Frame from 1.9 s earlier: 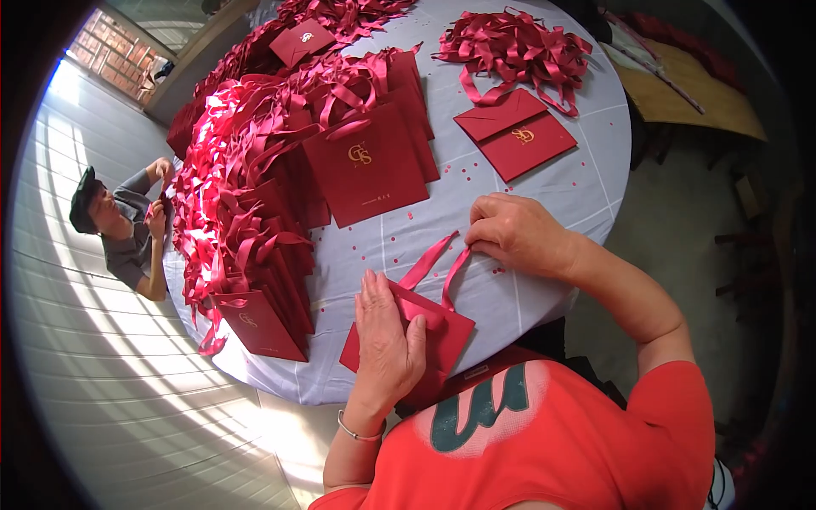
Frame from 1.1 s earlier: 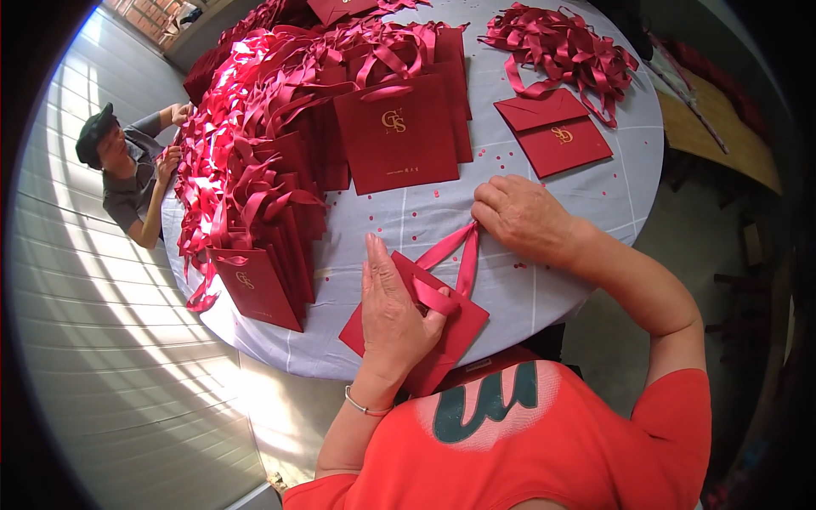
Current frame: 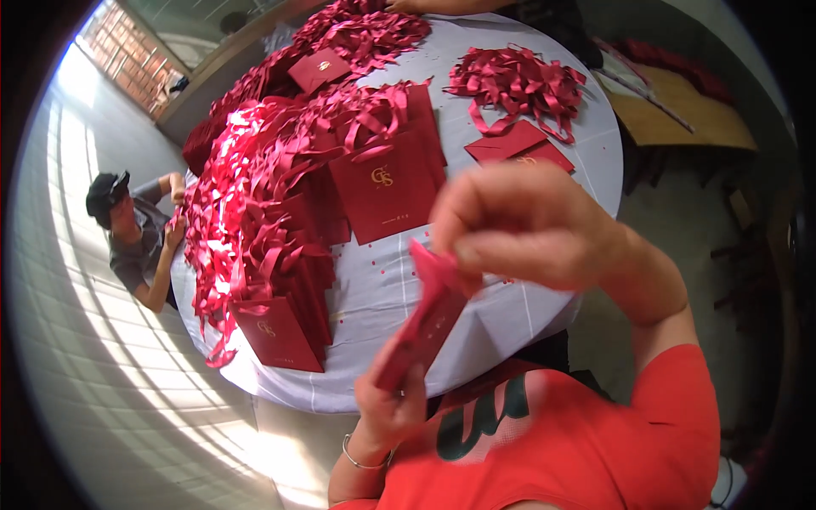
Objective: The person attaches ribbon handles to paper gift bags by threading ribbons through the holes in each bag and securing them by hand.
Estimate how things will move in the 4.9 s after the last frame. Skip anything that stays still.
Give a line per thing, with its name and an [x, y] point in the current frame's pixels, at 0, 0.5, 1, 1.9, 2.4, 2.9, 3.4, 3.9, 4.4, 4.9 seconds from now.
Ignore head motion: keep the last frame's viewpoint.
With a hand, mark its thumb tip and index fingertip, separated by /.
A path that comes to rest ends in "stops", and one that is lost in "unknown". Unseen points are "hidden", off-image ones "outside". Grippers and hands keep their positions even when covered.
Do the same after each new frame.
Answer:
red paper gift bag: [421, 331] [436, 312] [440, 308] [398, 324] [398, 324] [423, 312] [430, 322] stops
pink satin ribbon: [431, 265] [402, 237] stops
pink satin ribbon: [486, 124] [485, 124] [490, 124] [450, 248] [399, 253] [471, 227] stops
left hand: [415, 369]/[409, 332] [401, 329]/[371, 291] [443, 294]/[432, 263] [374, 240]/[397, 235] [396, 258]/[424, 264] [421, 275]/[418, 256] [430, 287]/[429, 273] stops
right hand: [449, 260]/[431, 255] [508, 128]/[506, 127] [479, 132]/[492, 130] [500, 240]/[499, 235] [407, 281]/[394, 250] [463, 243]/[458, 232] [459, 285]/[455, 276] [456, 291]/[465, 293] [451, 290]/[460, 288] [452, 289]/[459, 278]

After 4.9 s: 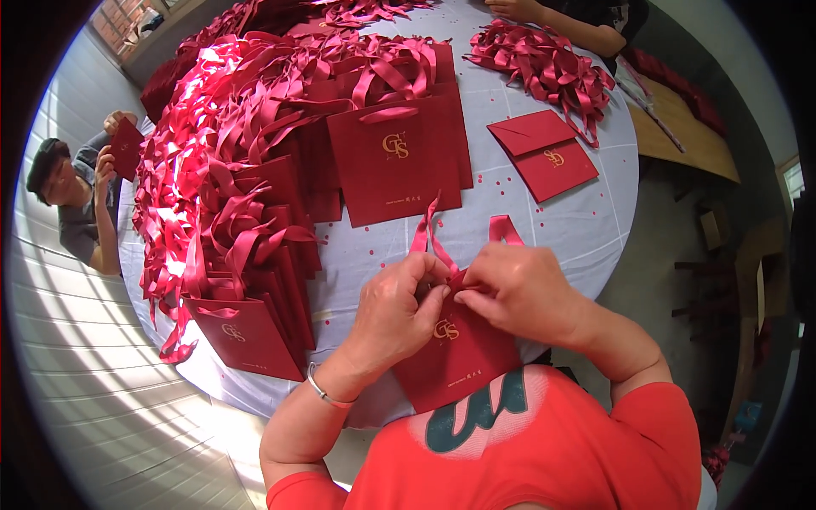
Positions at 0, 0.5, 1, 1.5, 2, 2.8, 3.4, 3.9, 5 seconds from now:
red paper gift bag: [455, 344] [469, 350] [487, 343] [479, 346] [472, 350] [481, 352] [476, 352] [473, 355] [463, 361]
pink satin ribbon: [502, 231] [492, 314] [510, 307] [502, 310] [493, 302] [499, 308] [492, 308] [485, 262] [513, 289]
left hand: [441, 287]/[439, 274] [454, 303]/[453, 293] [460, 315]/[466, 306] [461, 310]/[453, 297] [462, 300]/[454, 287] [463, 307]/[463, 302] [461, 304]/[458, 300] [465, 304]/[458, 285] [460, 290]/[459, 283]
right hand: [468, 294]/[477, 283] [463, 279]/[481, 273] [458, 295]/[482, 279] [460, 299]/[478, 285] [475, 290]/[482, 281] [454, 290]/[481, 287] [454, 285]/[463, 283] [441, 193]/[443, 191] [557, 259]/[558, 253]

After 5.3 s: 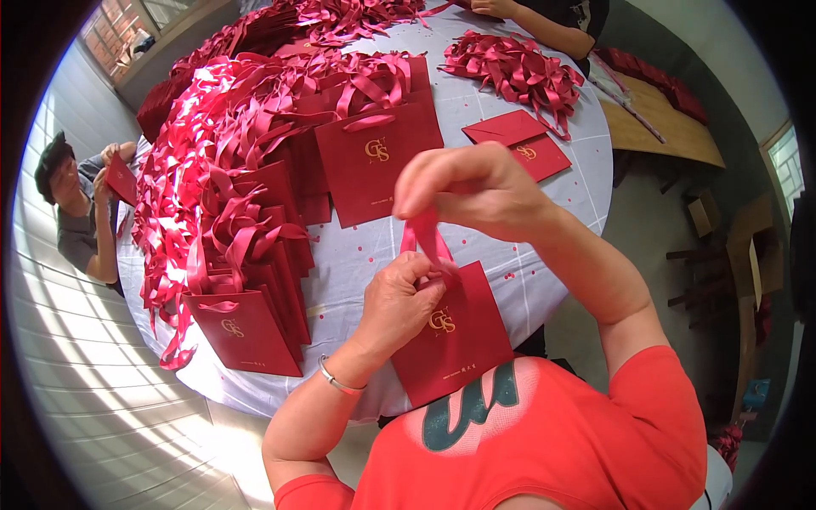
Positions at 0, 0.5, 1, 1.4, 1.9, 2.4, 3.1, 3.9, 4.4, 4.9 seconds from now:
red paper gift bag: [451, 335] [452, 334] [453, 334] [453, 334] [452, 331] [449, 329] [439, 329] [434, 333] stops
pink satin ribbon: [428, 240] [384, 275] [420, 240] [414, 237] [452, 218] [460, 267] [431, 274] [423, 257] stops
left hand: [436, 282]/[444, 273] [436, 296]/[459, 280] [440, 282]/[441, 274] [439, 279]/[432, 276] [441, 274]/[438, 273] [439, 278]/[443, 269] [393, 280]/[404, 269] [393, 291]/[402, 289] stops
right hand: [422, 213]/[410, 217] [344, 259]/[324, 275] [398, 177]/[377, 143] [415, 247]/[412, 247] [457, 145]/[424, 152] [479, 253]/[456, 254] [450, 270]/[441, 264] [430, 302]/[414, 295] [424, 299]/[421, 293] [425, 305]/[425, 304]

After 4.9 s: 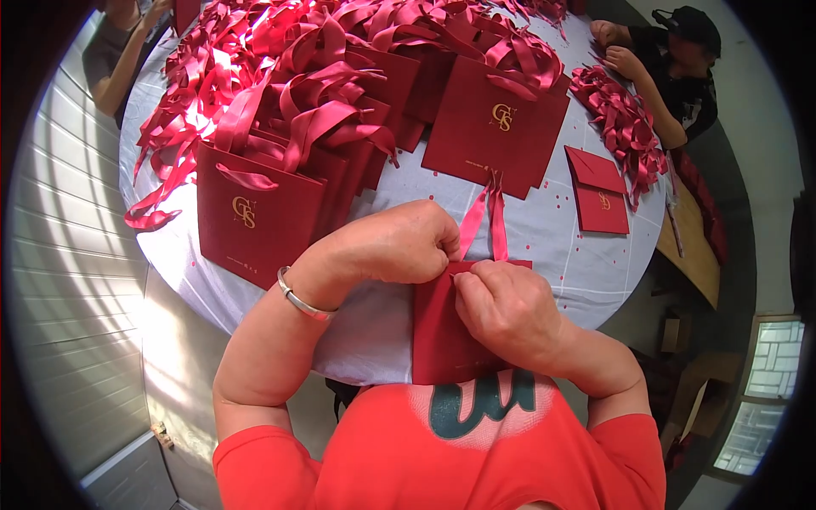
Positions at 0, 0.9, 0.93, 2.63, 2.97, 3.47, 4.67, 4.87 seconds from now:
red paper gift bag: [462, 325] [483, 327] [484, 325] [491, 333] [482, 322] [473, 321] [486, 322] [483, 322]
pink satin ribbon: [495, 245] [487, 335] [488, 335] [483, 291] [480, 278] [474, 278] [488, 279] [485, 280]
left hand: [438, 262]/[450, 263] [452, 287]/[461, 274] [452, 290]/[460, 276] [453, 301]/[448, 281] [447, 271]/[441, 264] [459, 252]/[430, 251] [468, 256]/[465, 242] [466, 275]/[468, 249]
right hand: [472, 291]/[476, 291] [488, 250]/[475, 245] [484, 254]/[470, 248] [515, 187]/[525, 181] [536, 233]/[538, 230] [507, 251]/[514, 257] [516, 245]/[524, 249] [501, 255]/[516, 265]

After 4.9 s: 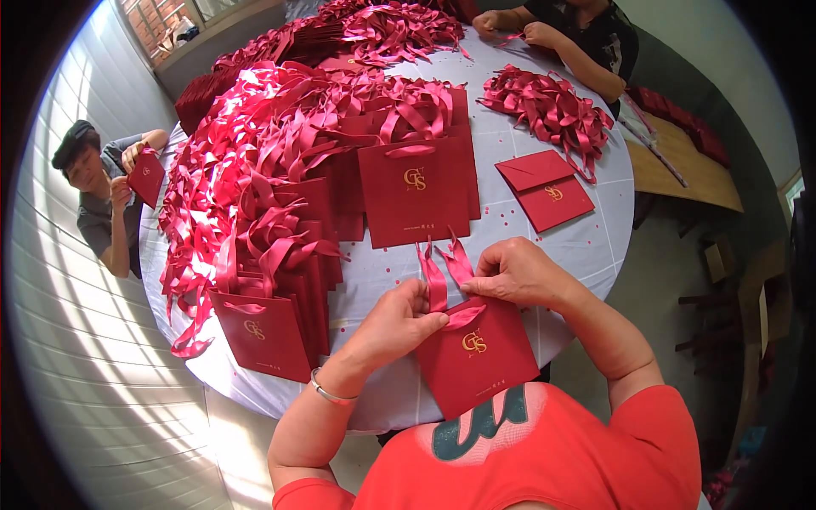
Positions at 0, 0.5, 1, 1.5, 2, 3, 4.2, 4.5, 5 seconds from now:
red paper gift bag: [476, 351] [479, 352] [482, 352] [473, 356] [476, 358] [478, 359] [491, 343] [486, 336] [410, 188]
pink satin ribbon: [442, 269] [443, 269] [444, 273] [436, 276] [429, 281] [442, 270] [461, 268] [447, 261] [396, 120]
pink satin ribbon: [464, 315] [464, 316] [469, 312] [461, 318] [462, 320] [446, 321] [473, 306] [469, 297] [405, 148]
left hand: [444, 317]/[442, 295] [439, 318]/[450, 293] [440, 322]/[453, 291] [424, 263]/[424, 257] [397, 245]/[406, 242] [423, 326]/[441, 286] [431, 323]/[448, 289] [438, 307]/[442, 266] [408, 254]/[380, 229]
right hand: [468, 289]/[490, 291] [467, 279]/[479, 280] [471, 263]/[483, 267] [463, 270]/[475, 273] [464, 274]/[476, 276] [456, 328]/[459, 320] [478, 248]/[489, 264] [486, 296]/[480, 282] [436, 147]/[442, 125]

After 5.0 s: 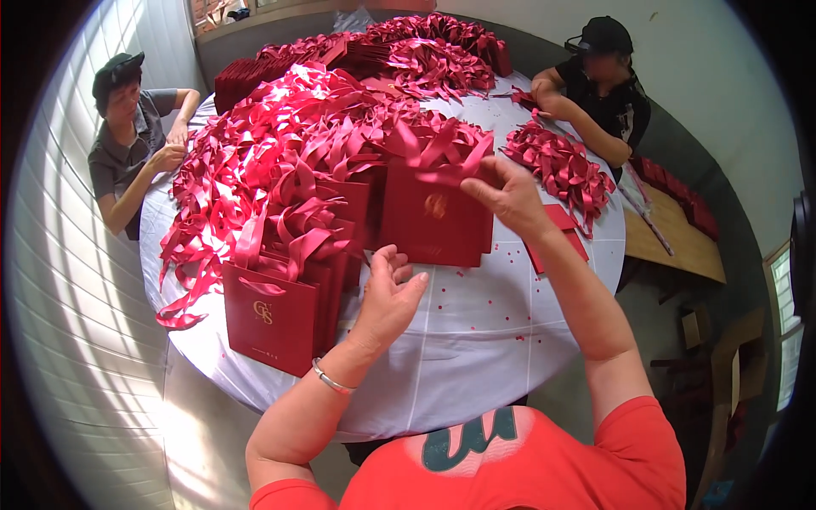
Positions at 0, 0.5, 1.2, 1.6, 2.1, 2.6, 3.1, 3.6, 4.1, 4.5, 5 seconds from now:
red paper gift bag: [561, 236] [561, 236] [533, 246] [533, 248] [547, 225] [447, 249] [461, 353] [462, 367] stops
pink satin ribbon: hidden hidden hidden hidden hidden hidden hidden hidden [543, 167] [523, 247] [515, 262]
left hand: [422, 274]/[397, 247] [423, 297]/[405, 262] [424, 304]/[421, 276] [427, 308]/[429, 287] [450, 335]/[451, 298] [398, 285]/[411, 265] [428, 320]/[421, 314] [449, 335]/[422, 338] [450, 341]/[434, 333] [449, 345]/[436, 335] [449, 333]/[451, 334]
right hand: [466, 183]/[473, 165] [507, 207]/[512, 199] [516, 240]/[542, 211] [525, 225]/[554, 204] [568, 187]/[559, 188] [508, 272]/[498, 255] [487, 236]/[487, 231] [522, 197]/[530, 184] [541, 171]/[541, 161] [496, 289]/[486, 268] [489, 310]/[490, 304]

